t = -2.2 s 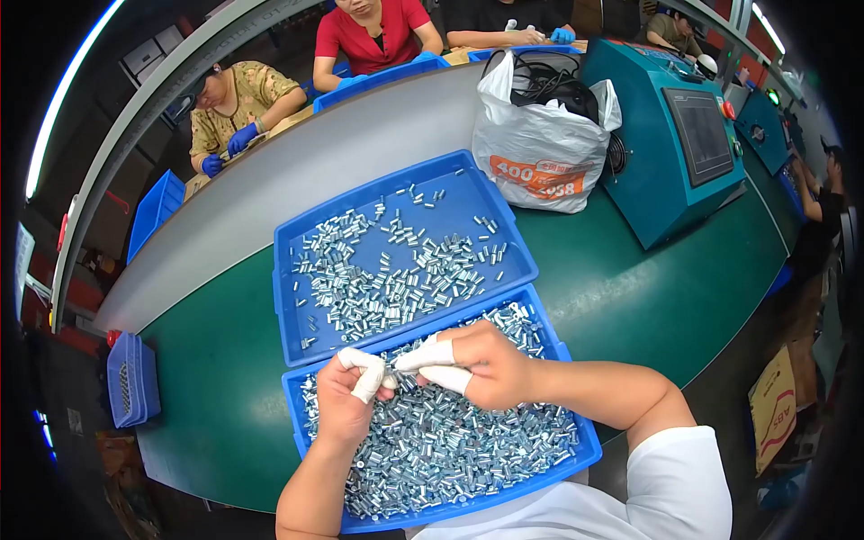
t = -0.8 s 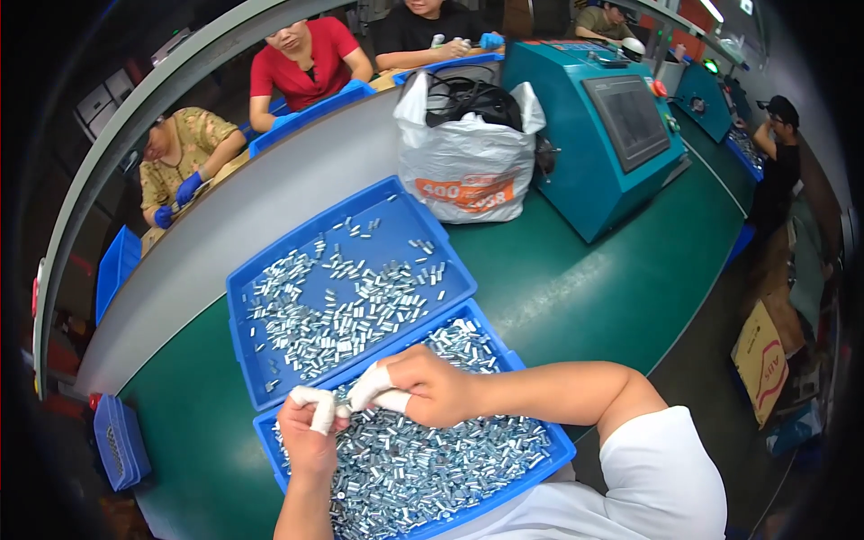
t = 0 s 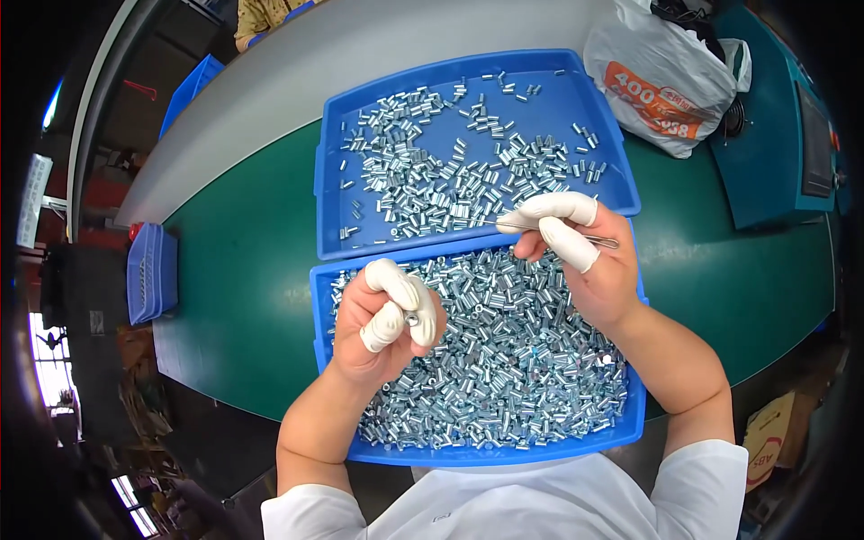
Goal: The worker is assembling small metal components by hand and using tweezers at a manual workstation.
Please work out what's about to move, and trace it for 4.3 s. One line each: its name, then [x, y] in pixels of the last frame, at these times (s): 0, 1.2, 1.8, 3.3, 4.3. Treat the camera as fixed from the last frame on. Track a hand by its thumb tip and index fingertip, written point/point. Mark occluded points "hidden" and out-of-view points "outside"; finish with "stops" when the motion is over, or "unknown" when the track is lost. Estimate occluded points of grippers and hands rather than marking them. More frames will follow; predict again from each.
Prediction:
thin metal tweezers: [583, 236] [533, 223] [581, 228] [576, 222] [533, 216]
small silver threaded sleeve: [413, 320] [502, 421] [496, 385] hidden hidden
left hand: [387, 312]/[399, 307] [502, 428]/[483, 421] [497, 396]/[477, 389] [287, 365]/[284, 367] [306, 268]/[308, 258]
right hand: [549, 225]/[518, 210] [547, 209]/[515, 190] [537, 212]/[504, 200] [555, 198]/[524, 184] [543, 198]/[515, 193]

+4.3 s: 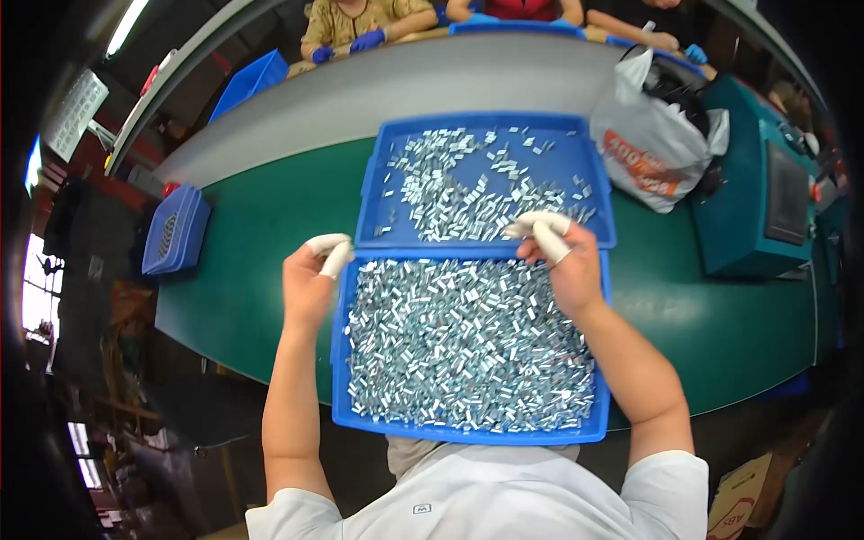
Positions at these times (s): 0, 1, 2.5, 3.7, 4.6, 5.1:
thin metal tweezers: [529, 235] [658, 301] stops
left hand: [344, 249]/[346, 242] [445, 294]/[450, 285] [448, 300]/[451, 289] [421, 314]/[431, 296] [421, 321]/[430, 301] [418, 316]/[424, 303]
right hand: [539, 224]/[519, 218] [592, 467]/[576, 440] [605, 463]/[542, 457] [474, 319]/[469, 301] [471, 313]/[472, 303] [473, 304]/[463, 295]

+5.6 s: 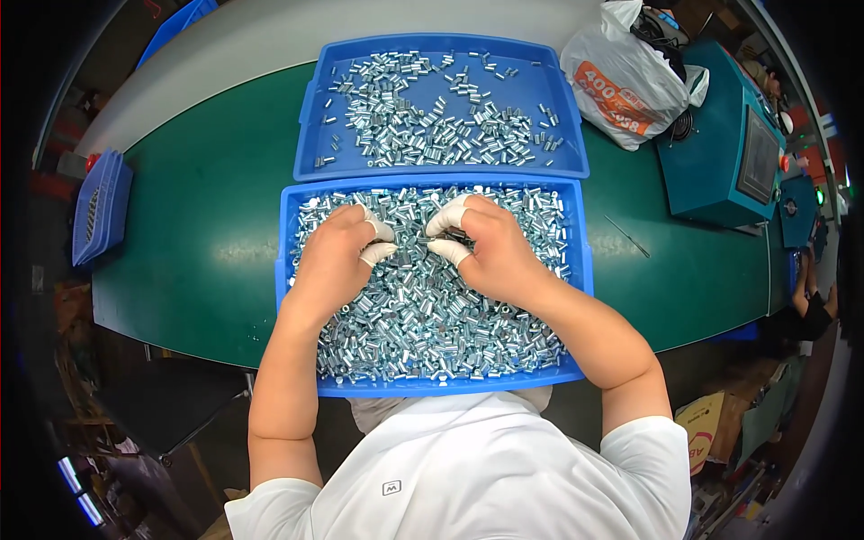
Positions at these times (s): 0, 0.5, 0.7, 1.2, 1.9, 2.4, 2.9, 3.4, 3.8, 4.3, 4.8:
bunch of small silver sleeves: hidden hidden hidden hidden [420, 254] [449, 279] [451, 299] [457, 307] [458, 322] [456, 331] [457, 332]
left hand: [384, 250]/[387, 236] [378, 255]/[385, 240] [381, 257]/[385, 241] [385, 253]/[386, 241] [412, 263]/[413, 245] [444, 288]/[445, 267] [444, 309]/[445, 284] [446, 325]/[449, 303] [451, 333]/[452, 313] [446, 340]/[447, 317] [448, 340]/[447, 318]
right hand: [435, 242]/[435, 229] [426, 258]/[427, 247] [431, 259]/[429, 249] [441, 260]/[432, 256] [427, 261]/[418, 251] [453, 290]/[449, 276] [457, 306]/[450, 295] [462, 313]/[457, 301] [463, 331]/[461, 316] [463, 338]/[460, 324] [462, 340]/[458, 324]

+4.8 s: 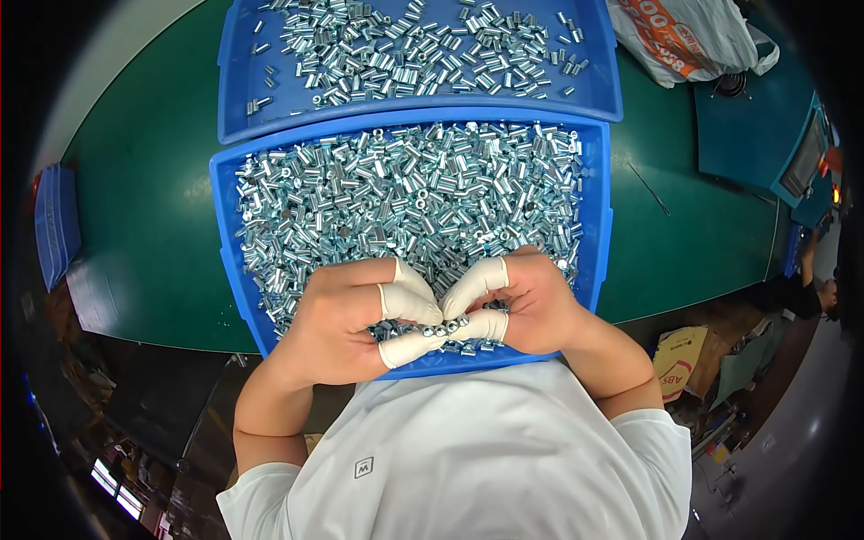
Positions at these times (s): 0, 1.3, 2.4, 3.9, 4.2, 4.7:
bunch of small silver sleeves: [445, 327] [450, 328] [439, 255] hidden hidden hidden
left hand: [435, 337]/[433, 317] [441, 333]/[437, 316] [436, 270]/[432, 249] [340, 187]/[345, 166] [345, 207]/[355, 170] [346, 207]/[354, 187]
right hand: [452, 332]/[447, 315] [455, 330]/[451, 313] [449, 267]/[437, 254] [470, 391]/[476, 369] [469, 212]/[449, 191] [453, 211]/[443, 198]

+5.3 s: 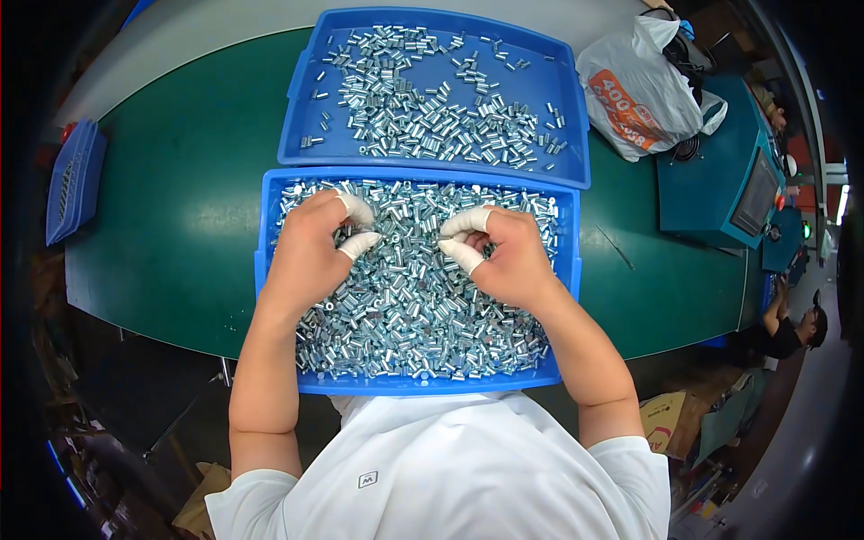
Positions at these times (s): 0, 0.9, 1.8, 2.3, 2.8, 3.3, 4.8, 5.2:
bunch of small silver sleeves: hidden hidden hidden [434, 258] [443, 289] [439, 333] [435, 353] [436, 345]
left hand: [374, 240]/[367, 222] [372, 237]/[393, 223] [383, 234]/[393, 219] [421, 268]/[425, 252] [432, 302]/[436, 282] [427, 339]/[430, 325] [425, 356]/[432, 339] [425, 350]/[432, 334]
right hand: [448, 247]/[444, 235] [445, 230]/[444, 217] [443, 234]/[438, 222] [438, 264]/[429, 250] [449, 298]/[443, 282] [442, 344]/[442, 327] [438, 358]/[437, 345] [441, 358]/[441, 342]

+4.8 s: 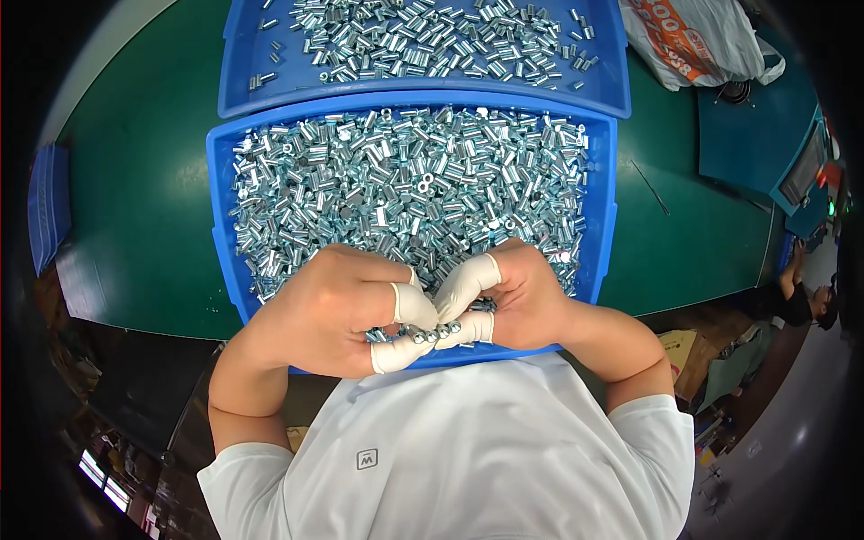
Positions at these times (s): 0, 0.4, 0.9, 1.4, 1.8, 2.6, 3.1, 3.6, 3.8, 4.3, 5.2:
bunch of small silver sleeves: [436, 333] [436, 323] [437, 315] [436, 279] [441, 261] hidden hidden hidden hidden hidden hidden
left hand: [423, 339]/[430, 323] [423, 332]/[429, 316] [425, 319]/[429, 306] [427, 295]/[428, 276] [435, 282]/[430, 256] [379, 183]/[385, 141] [376, 200]/[390, 163] [377, 196]/[386, 162] [379, 190]/[385, 162] [369, 196]/[374, 174] [360, 174]/[387, 163]
right hand: [440, 336]/[439, 320] [443, 336]/[443, 315] [440, 320]/[442, 302] [441, 299]/[438, 274] [448, 276]/[443, 260] [499, 175]/[494, 150] [492, 180]/[478, 165] [506, 168]/[498, 149] [500, 168]/[498, 156] [491, 156]/[476, 144] [471, 186]/[476, 169]

